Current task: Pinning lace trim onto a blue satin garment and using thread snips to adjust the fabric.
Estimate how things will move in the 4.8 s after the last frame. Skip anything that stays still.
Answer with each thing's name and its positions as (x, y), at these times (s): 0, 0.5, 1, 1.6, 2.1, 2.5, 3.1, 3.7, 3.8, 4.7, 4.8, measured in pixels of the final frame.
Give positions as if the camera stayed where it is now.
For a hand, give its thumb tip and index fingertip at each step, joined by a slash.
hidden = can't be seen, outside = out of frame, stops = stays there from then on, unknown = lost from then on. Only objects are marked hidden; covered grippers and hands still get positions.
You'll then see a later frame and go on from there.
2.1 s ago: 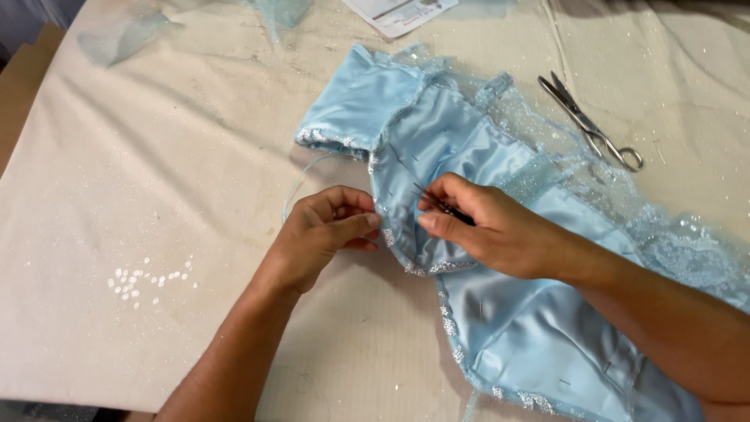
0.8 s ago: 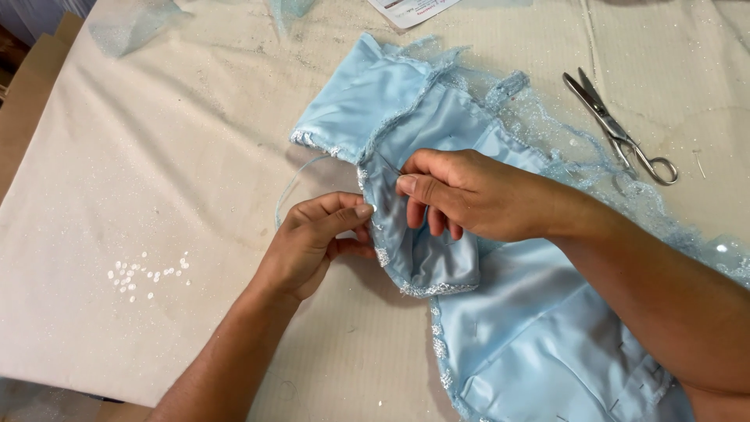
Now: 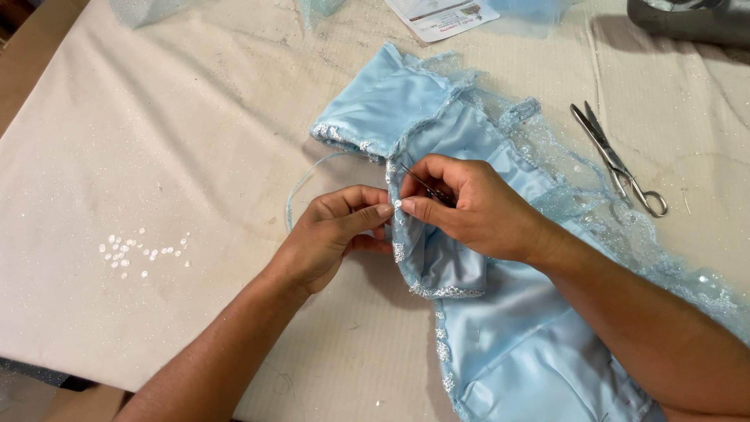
black thread snips: (435, 192) (432, 193) (429, 194) (406, 197) (399, 203) (399, 202) stops
left hand: (393, 208)/(398, 211) (391, 208)/(388, 205) (386, 209)/(385, 206) (380, 207)/(378, 206) (380, 209)/(379, 206) (380, 208)/(379, 205) (379, 205)/(377, 205) (382, 212)/(381, 207) (383, 211)/(382, 209) (372, 205)/(376, 206) (372, 202)/(375, 203)

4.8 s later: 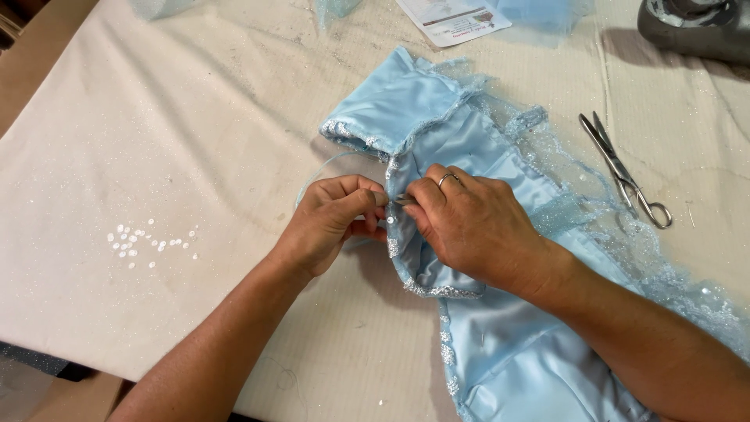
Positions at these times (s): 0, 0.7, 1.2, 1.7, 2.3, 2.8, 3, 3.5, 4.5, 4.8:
black thread snips: (408, 200) (402, 201) (401, 202) (401, 203) (401, 203) (402, 204) (402, 203) (413, 195) (446, 181) (450, 177)
left hand: (384, 203)/(387, 204) (387, 206)/(390, 203) (385, 204)/(388, 204) (385, 203)/(388, 203) (384, 203)/(389, 205) (384, 203)/(390, 205) (386, 202)/(390, 204) (373, 193)/(376, 196) (99, 231)/(122, 236) (240, 269)/(251, 239)
right hand: (411, 205)/(425, 202) (408, 207)/(420, 204) (406, 208)/(420, 207) (404, 208)/(421, 209) (406, 206)/(420, 202) (408, 206)/(421, 202) (408, 205)/(421, 202) (411, 202)/(422, 190) (437, 192)/(446, 173) (440, 186)/(446, 168)

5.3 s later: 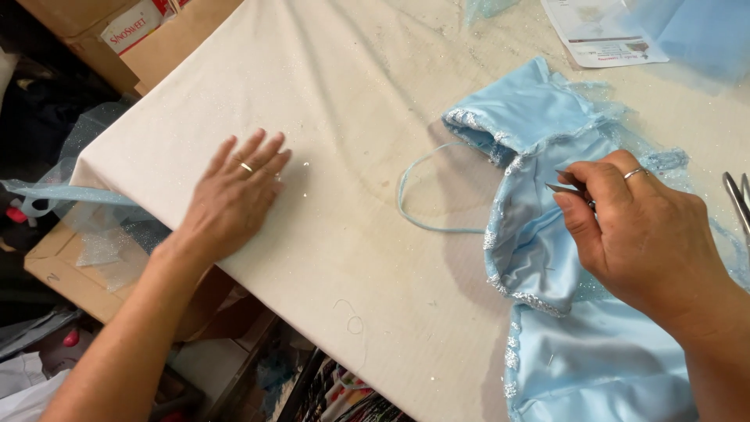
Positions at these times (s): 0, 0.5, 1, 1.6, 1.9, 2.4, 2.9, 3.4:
black thread snips: (578, 191) (582, 190) (582, 191) (590, 192) (593, 192) (595, 193) (602, 190) (605, 193)
small pile of white sequins: (267, 171) (253, 158) (256, 162) (242, 161) (241, 153) (238, 149) (234, 147) (230, 145)
left hand: (280, 183)/(289, 147) (296, 234)/(289, 162) (330, 216)/(305, 147) (300, 262)/(260, 189) (287, 217)/(247, 155) (286, 211)/(254, 153) (294, 191)/(249, 139) (289, 198)/(241, 151)
right hand: (566, 197)/(574, 179) (569, 198)/(580, 176) (570, 197)/(577, 176) (577, 195)/(580, 172) (581, 196)/(586, 175) (582, 197)/(587, 177) (589, 196)/(591, 172) (593, 196)/(594, 169)

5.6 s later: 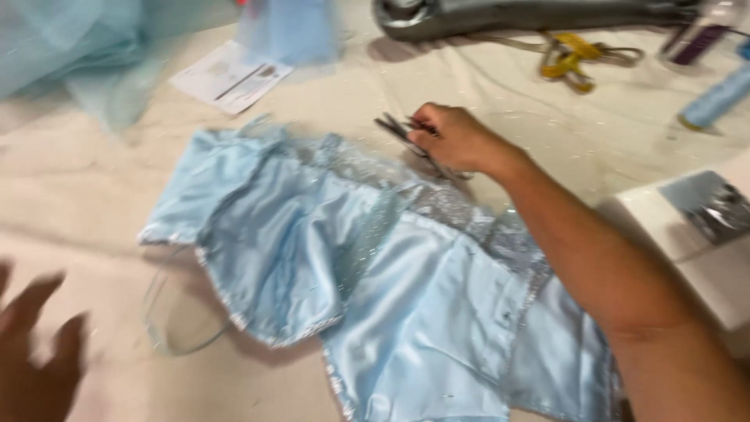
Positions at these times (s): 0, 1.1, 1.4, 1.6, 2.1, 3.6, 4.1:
blue satin garment with lace trim: (357, 229) (464, 157) (463, 157) (463, 156) (467, 151) (464, 171) (464, 171)
black thread snips: (421, 127) (407, 200) (393, 196) (392, 197) (406, 179) (379, 213) (378, 210)
left hand: (77, 317)/(58, 277) (356, 227)/(342, 209) (352, 227)/(347, 211) (352, 218)/(346, 200) (346, 184)/(341, 188) (329, 187)/(332, 184) (331, 189)/(332, 189)
right hand: (412, 135)/(412, 124) (387, 211)/(400, 219) (381, 209)/(390, 213) (380, 209)/(385, 212) (395, 192)/(410, 191) (353, 185)/(353, 210) (354, 182)/(350, 208)

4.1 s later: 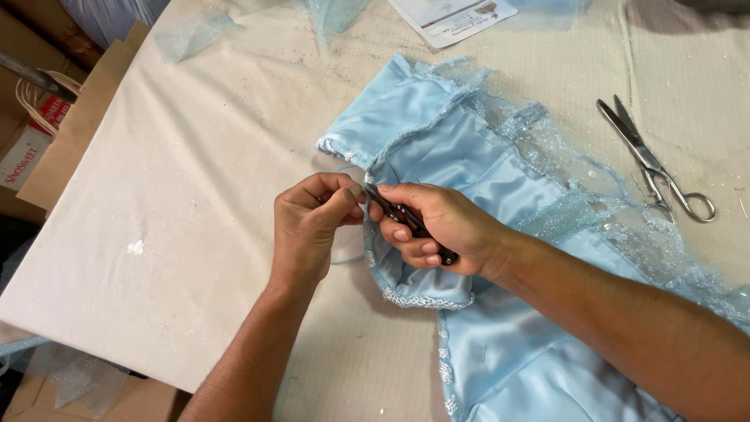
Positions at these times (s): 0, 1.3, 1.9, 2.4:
left hand: (358, 192)/(359, 192) (358, 190)/(358, 188) (337, 180)/(338, 180) (120, 264)/(98, 281)
right hand: (383, 187)/(377, 215) (378, 186)/(374, 213) (382, 184)/(380, 211) (387, 171)/(385, 208)

